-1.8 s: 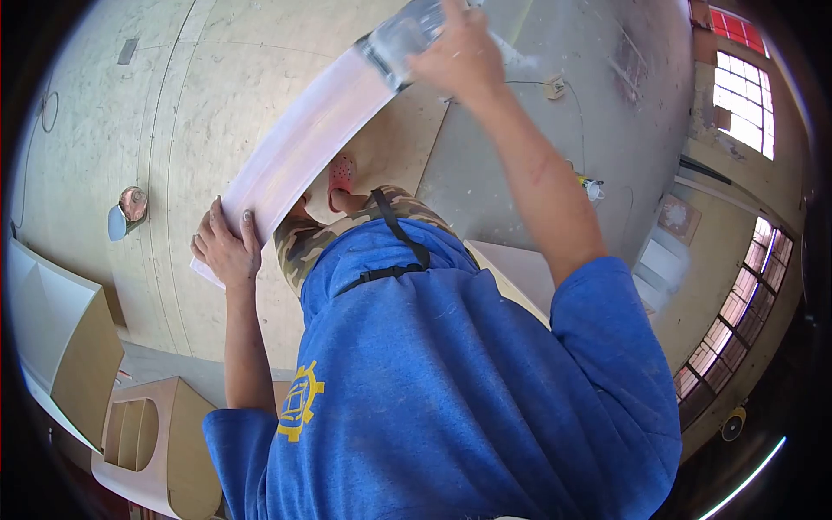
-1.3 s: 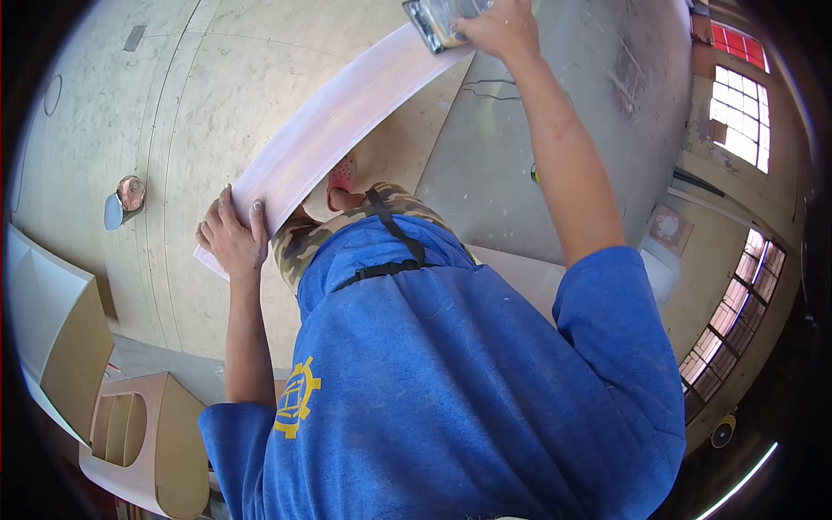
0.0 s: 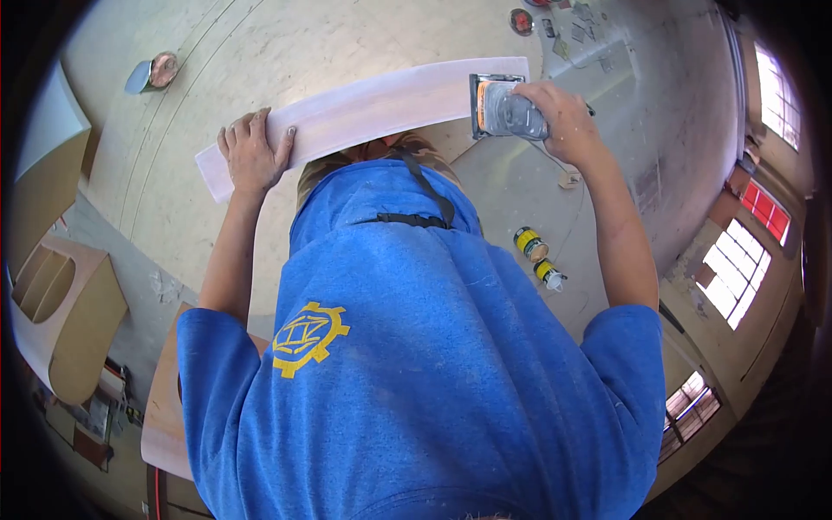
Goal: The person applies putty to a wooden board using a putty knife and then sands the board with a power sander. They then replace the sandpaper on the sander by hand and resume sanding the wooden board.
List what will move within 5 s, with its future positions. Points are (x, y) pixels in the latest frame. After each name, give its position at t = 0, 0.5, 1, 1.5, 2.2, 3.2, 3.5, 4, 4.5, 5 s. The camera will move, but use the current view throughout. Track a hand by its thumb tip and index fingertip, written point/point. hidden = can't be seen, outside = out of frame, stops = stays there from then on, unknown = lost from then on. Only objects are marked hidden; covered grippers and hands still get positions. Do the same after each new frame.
gray and orange power sander: (507, 108) (495, 120) (525, 98) (535, 103) (539, 70) (523, 91) (526, 82) (541, 96) (540, 84) (538, 81)
curved wooden board: (364, 110) (383, 101) (379, 95) (379, 96) (379, 96) (383, 97) (380, 97) (391, 98) stops
left hand: (291, 130)/(264, 108) (387, 108)/(367, 72) stops
right hand: (545, 123)/(515, 90) (501, 156)/(525, 99) (531, 126)/(555, 71) (540, 125)/(568, 77) (541, 88)/(570, 44) (527, 111)/(557, 62) (527, 103)/(562, 59) (546, 119)/(573, 73) (550, 107)/(567, 54) (545, 102)/(566, 50)

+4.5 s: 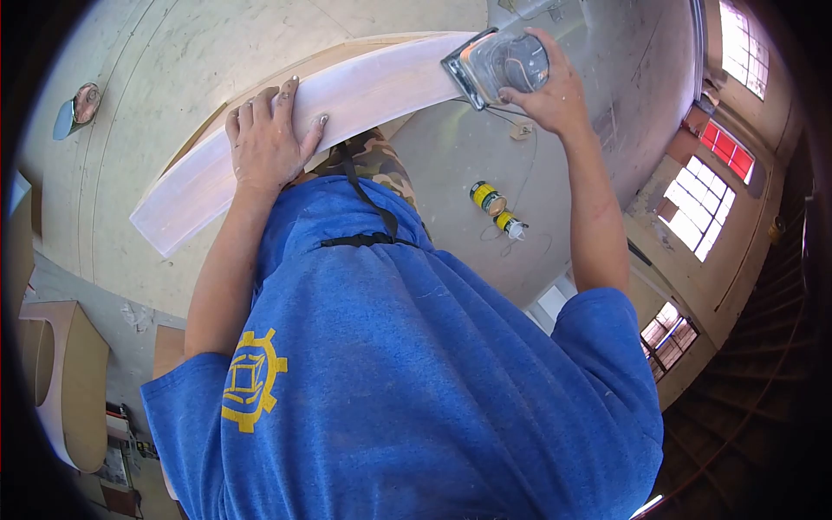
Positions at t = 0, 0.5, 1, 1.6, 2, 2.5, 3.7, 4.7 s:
gray and orange power sander: (497, 68) (494, 64) (443, 121) (495, 110) (508, 105) (499, 85) (474, 69) (457, 84)
left hand: (318, 119)/(291, 80) (318, 116)/(290, 78) (319, 119)/(291, 81) (323, 120)/(293, 80) (327, 120)/(297, 81) (323, 119)/(292, 81) (230, 114)/(188, 125) (230, 113)/(188, 122)
right hand: (508, 92)/(529, 32) (503, 87)/(528, 28) (446, 156)/(485, 96) (494, 135)/(537, 88) (510, 131)/(547, 81) (510, 112)/(527, 52) (515, 74)/(470, 41) (488, 88)/(450, 56)

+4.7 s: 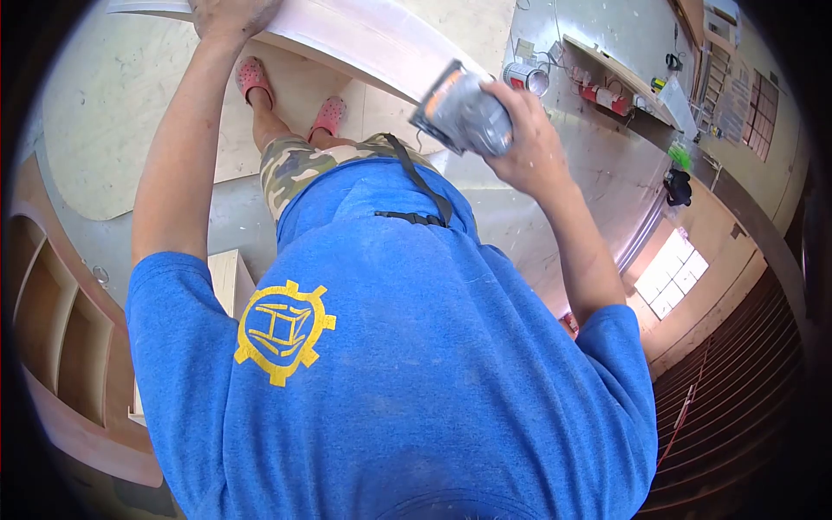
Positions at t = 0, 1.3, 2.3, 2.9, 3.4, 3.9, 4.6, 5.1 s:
gray and orange power sander: (463, 113) (501, 123) (431, 61) (449, 81) (440, 82) (436, 57) (388, 9) (396, 42)
curved wooden board: (338, 29) hidden (305, 23) (272, 7) (266, 14) (258, 6) (276, 2) (272, 17)
right hand: (481, 140)/(485, 83) (505, 153)/(539, 99) (441, 89)/(488, 20) (435, 101)/(518, 67) (456, 124)/(487, 57) (471, 93)/(468, 25) (419, 42)/outside (428, 83)/(419, 11)

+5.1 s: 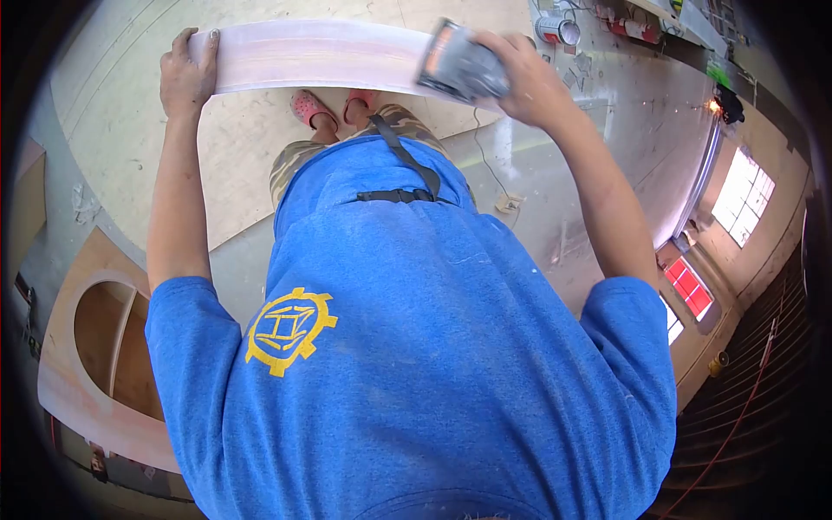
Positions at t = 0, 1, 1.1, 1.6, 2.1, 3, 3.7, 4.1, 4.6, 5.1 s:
gray and orange power sander: (463, 65) (509, 119) (498, 118) (386, 42) (239, 29) (198, 96) (169, 111) (178, 121) (314, 94) (400, 92)
curved wooden board: (338, 56) (357, 49) (356, 52) (317, 50) (281, 65) (226, 64) (316, 50) (319, 46) (352, 52) (346, 47)
left hand: (215, 34)/(190, 30) (220, 27)/(194, 21) (221, 28)/(194, 22) (184, 60)/(194, 52) (190, 66)/(205, 57) (194, 75)/(208, 57) (193, 83)/(208, 58) (186, 77)/(204, 57) (168, 60)/(197, 59) (200, 38)/(170, 66)
right hand: (495, 89)/(473, 39) (510, 147)/(542, 98) (497, 142)/(538, 94) (392, 68)/outside (256, 41)/outside (235, 98)/(184, 62) (209, 112)/(155, 92) (209, 134)/(160, 113) (353, 120)/(306, 78) (439, 108)/(394, 70)

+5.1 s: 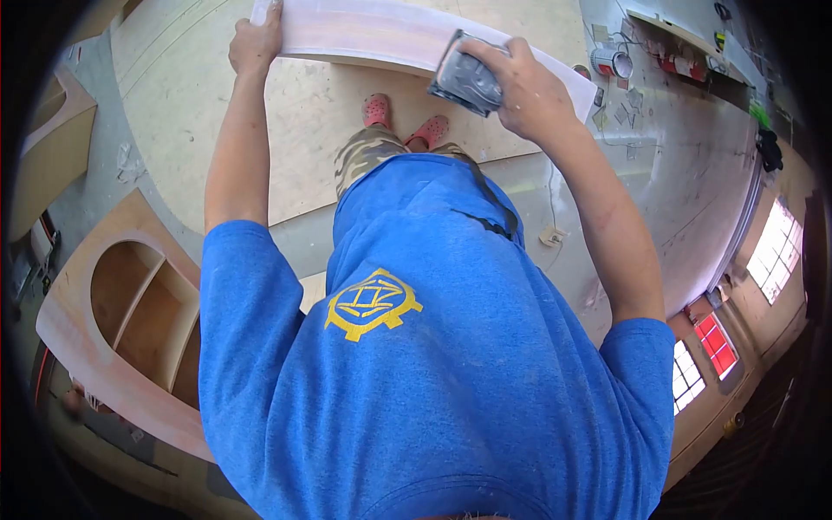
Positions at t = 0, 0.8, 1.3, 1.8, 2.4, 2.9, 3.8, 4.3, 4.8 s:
gray and orange power sander: (469, 74) (346, 47) (553, 123) (525, 129) (333, 97) (332, 90) (353, 254) (414, 299) (511, 299)
curved wooden board: (416, 39) (444, 47) (425, 43) (390, 27) (396, 28) (334, 6) (459, 68) stops
left hand: (277, 6)/(242, 30) (285, 3)/(254, 22) (307, 6)/outside (453, 36)/(436, 14) (456, 41)/(472, 32) (448, 46)/(480, 26) (363, 94)/(409, 51) (549, 137)/(585, 115) (547, 175)/(577, 143)
right hand: (505, 96)/(466, 51) (377, 72)/(331, 31) (547, 154)/(585, 125) (501, 138)/(544, 163) (303, 106)/(365, 132) (304, 100)/(359, 124) (332, 267)/(375, 276) (403, 303)/(432, 314) (500, 312)/(515, 317)

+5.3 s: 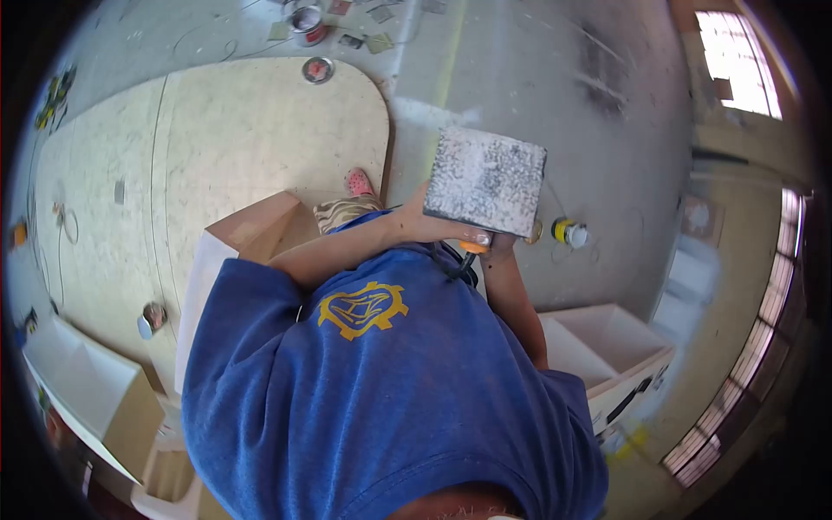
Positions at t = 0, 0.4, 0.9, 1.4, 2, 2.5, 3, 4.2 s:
gray and orange power sander: (482, 198) (444, 82) (455, 51) (487, 76) (489, 98) (487, 104) (480, 99) (462, 40)
left hand: (479, 234)/(482, 182) (463, 104)/(447, 80) (490, 56)/(456, 52) (511, 76)/(476, 85) (508, 99)/(463, 116) (506, 110)/(459, 119) (504, 114)/(465, 120) (467, 42)/(441, 52)
right hand: (512, 205)/(491, 179) (473, 105)/(472, 75) (480, 43)/(467, 36) (500, 71)/(490, 62) (505, 95)/(497, 74) (498, 104)/(498, 90) (493, 72)/(484, 78) (470, 30)/(455, 22)

